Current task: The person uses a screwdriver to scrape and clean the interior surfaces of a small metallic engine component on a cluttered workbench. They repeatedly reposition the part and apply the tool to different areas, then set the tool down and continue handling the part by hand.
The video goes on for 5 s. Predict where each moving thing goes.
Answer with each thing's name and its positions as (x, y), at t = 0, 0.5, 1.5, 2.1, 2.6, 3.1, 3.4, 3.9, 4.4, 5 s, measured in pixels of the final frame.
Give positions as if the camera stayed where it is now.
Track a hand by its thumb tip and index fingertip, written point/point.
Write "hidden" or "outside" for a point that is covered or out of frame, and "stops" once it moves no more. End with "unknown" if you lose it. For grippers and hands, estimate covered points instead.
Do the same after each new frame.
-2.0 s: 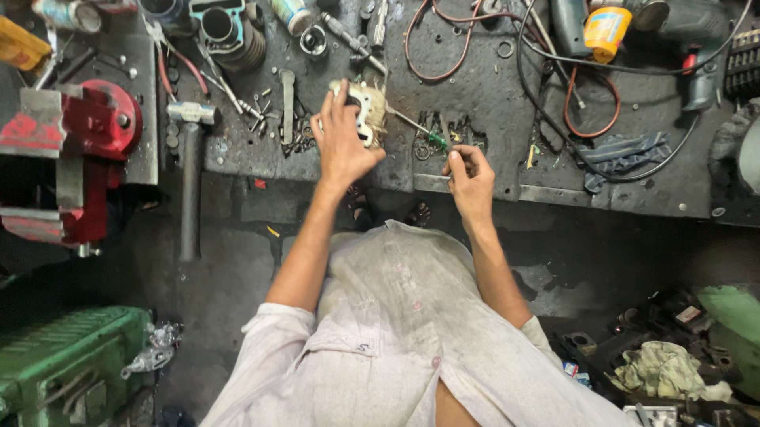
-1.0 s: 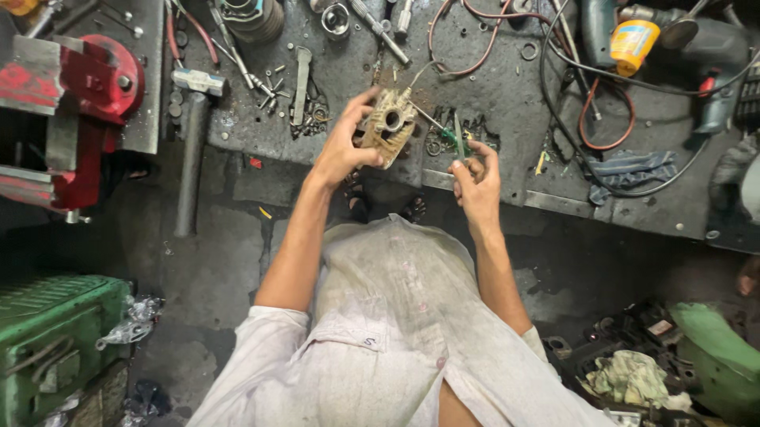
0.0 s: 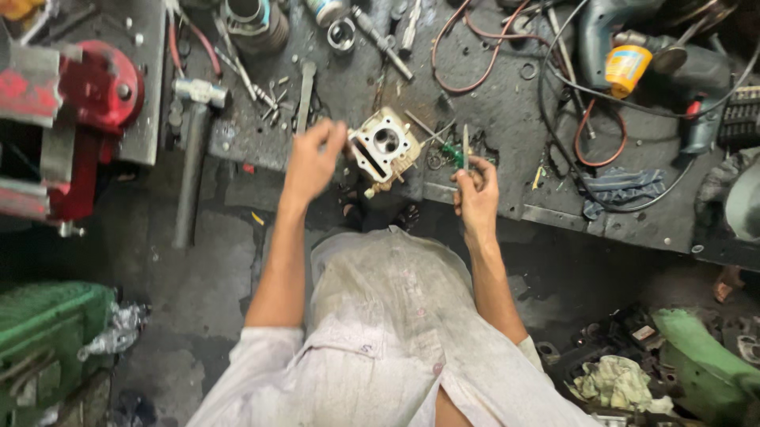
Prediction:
small metal engine cylinder head: (384, 148) (380, 146) (378, 146) (378, 146) (376, 149) (379, 147) (379, 118) (386, 131) (388, 136) (392, 135)
green-handled screwdriver: (439, 142) (439, 142) (479, 178) (491, 219) (502, 210) (483, 167) (536, 166) (567, 142) (539, 148) (458, 121)
left hand: (344, 129)/(344, 141) (359, 145)/(364, 141) outside outside (374, 190)/(367, 135) (388, 191)/(363, 130) (371, 121)/(356, 95) (371, 115)/(359, 111) (374, 136)/(357, 122) (415, 149)/(372, 98)
right hand: (460, 172)/(467, 160) (397, 179)/(410, 137) (486, 189)/(498, 176) (500, 213)/(504, 209) (495, 198)/(507, 197) (472, 160)/(478, 151) (524, 154)/(532, 142) (555, 125)/(558, 113) (561, 119)/(541, 150) (513, 88)/(490, 121)

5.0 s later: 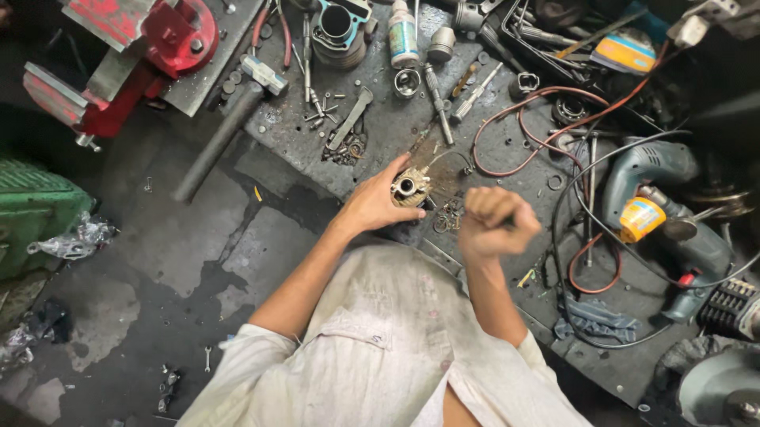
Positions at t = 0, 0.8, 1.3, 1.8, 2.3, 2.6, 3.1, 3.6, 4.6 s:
green-handled screwdriver: (469, 213) (449, 204) (446, 202) (443, 200) (437, 209) (429, 209) (426, 212) (422, 213) (418, 214)
left hand: (422, 216)/(404, 153) (416, 208)/(407, 158) (416, 210)/(393, 152) (413, 208)/(388, 154) (413, 207)/(387, 150) (411, 208)/(390, 151) (412, 209)/(381, 146) (413, 208)/(388, 153) (416, 209)/(392, 158)
right hand: (527, 209)/(497, 225) (505, 214)/(481, 229) (498, 206)/(469, 220) (486, 224)/(458, 231) (487, 231)/(459, 237) (461, 237)/(437, 240) (452, 236)/(443, 250) (446, 237)/(437, 256) (422, 241)/(418, 254)

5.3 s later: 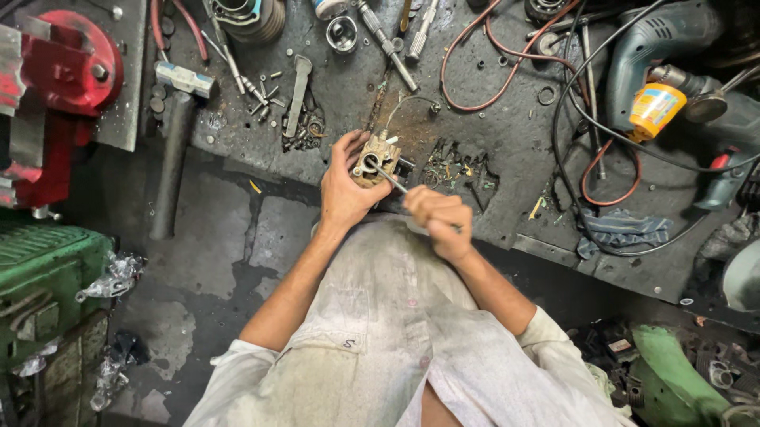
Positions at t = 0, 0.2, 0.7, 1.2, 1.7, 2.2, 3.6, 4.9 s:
green-handled screwdriver: (406, 192) (409, 184) (409, 175) (414, 157) (406, 123) (395, 114) (402, 112) (404, 128)
right hand: (430, 218)/(431, 228) (441, 203)/(441, 219) (458, 180)/(458, 202) (463, 127)/(462, 159) (452, 44)/(442, 104) (431, 22)/(430, 89) (439, 25)/(435, 77) (438, 57)/(443, 99)

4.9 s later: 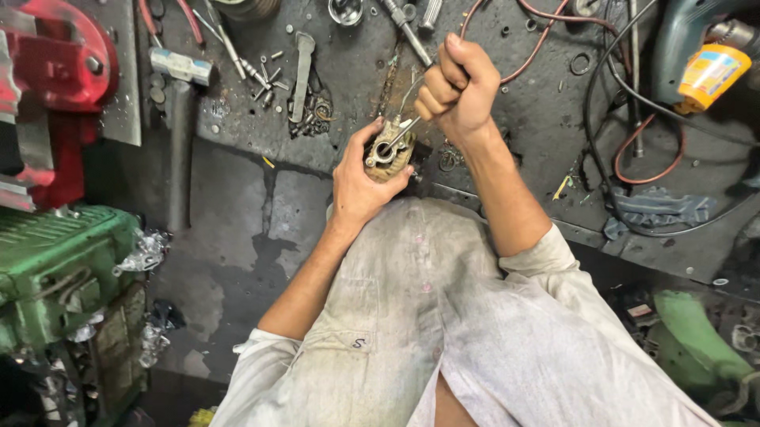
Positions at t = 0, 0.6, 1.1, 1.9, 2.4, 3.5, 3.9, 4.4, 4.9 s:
green-handled screwdriver: (422, 116) (423, 121) (428, 136) (442, 157) (431, 163) (439, 143) (444, 145) (432, 146) (406, 133)
right hand: (460, 33)/(465, 81) (461, 49)/(466, 96) (489, 81)/(478, 124) (514, 132)/(489, 165) (488, 137)/(471, 170) (475, 109)/(466, 141) (515, 105)/(492, 137) (472, 106)/(472, 135) (395, 109)/(412, 138)

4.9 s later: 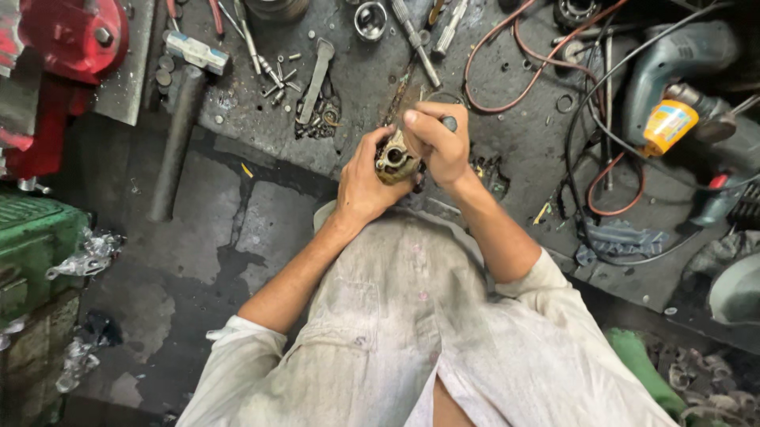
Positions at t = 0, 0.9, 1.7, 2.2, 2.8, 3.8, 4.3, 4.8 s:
green-handled screwdriver: (427, 134) (401, 118) (424, 106) (459, 88) (448, 98) (519, 114) (431, 103) (414, 101)
right hand: (421, 110)/(432, 141) (377, 99)/(401, 128) (419, 63)/(441, 94) (484, 8)/(496, 52) (449, 53)/(472, 86) (572, 128)/(540, 79) (481, 60)/(447, 74) (482, 36)/(448, 56)

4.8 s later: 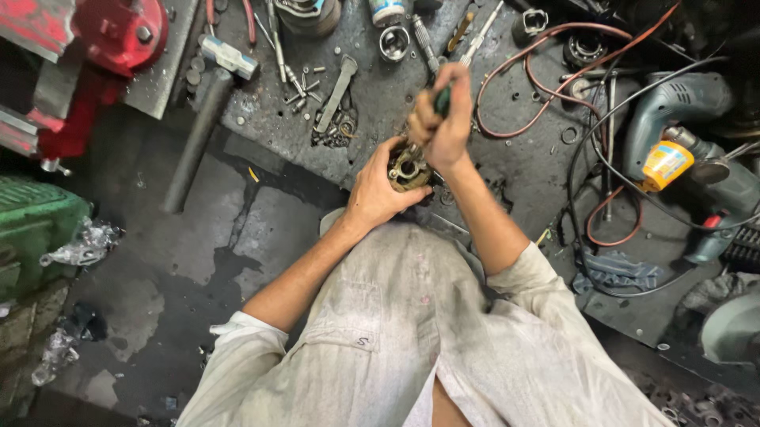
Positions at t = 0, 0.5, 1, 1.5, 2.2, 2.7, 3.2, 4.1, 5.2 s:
small metal engine cylinder head: (410, 168) (411, 169) (412, 168) (410, 172) (412, 169) (406, 173) (415, 170) (431, 183) (439, 141)
green-handled screwdriver: (431, 119) (450, 116) (455, 123) (403, 123) (502, 151) (528, 215) (509, 227) (541, 214) (509, 167)
left hand: (429, 191)/(400, 136) (428, 191)/(402, 137) (429, 192)/(403, 136) (427, 194)/(405, 148) (425, 191)/(406, 142) (409, 177)/(433, 137) (430, 175)/(403, 122) (430, 204)/(430, 146) (454, 161)/(418, 124)
right hand: (500, 65)/(467, 81) (513, 71)/(476, 80) (499, 92)/(465, 113) (411, 84)/(407, 129) (526, 122)/(503, 158) (564, 189)/(529, 208) (548, 192)/(516, 212) (633, 216)/(582, 222) (583, 196)/(537, 181)

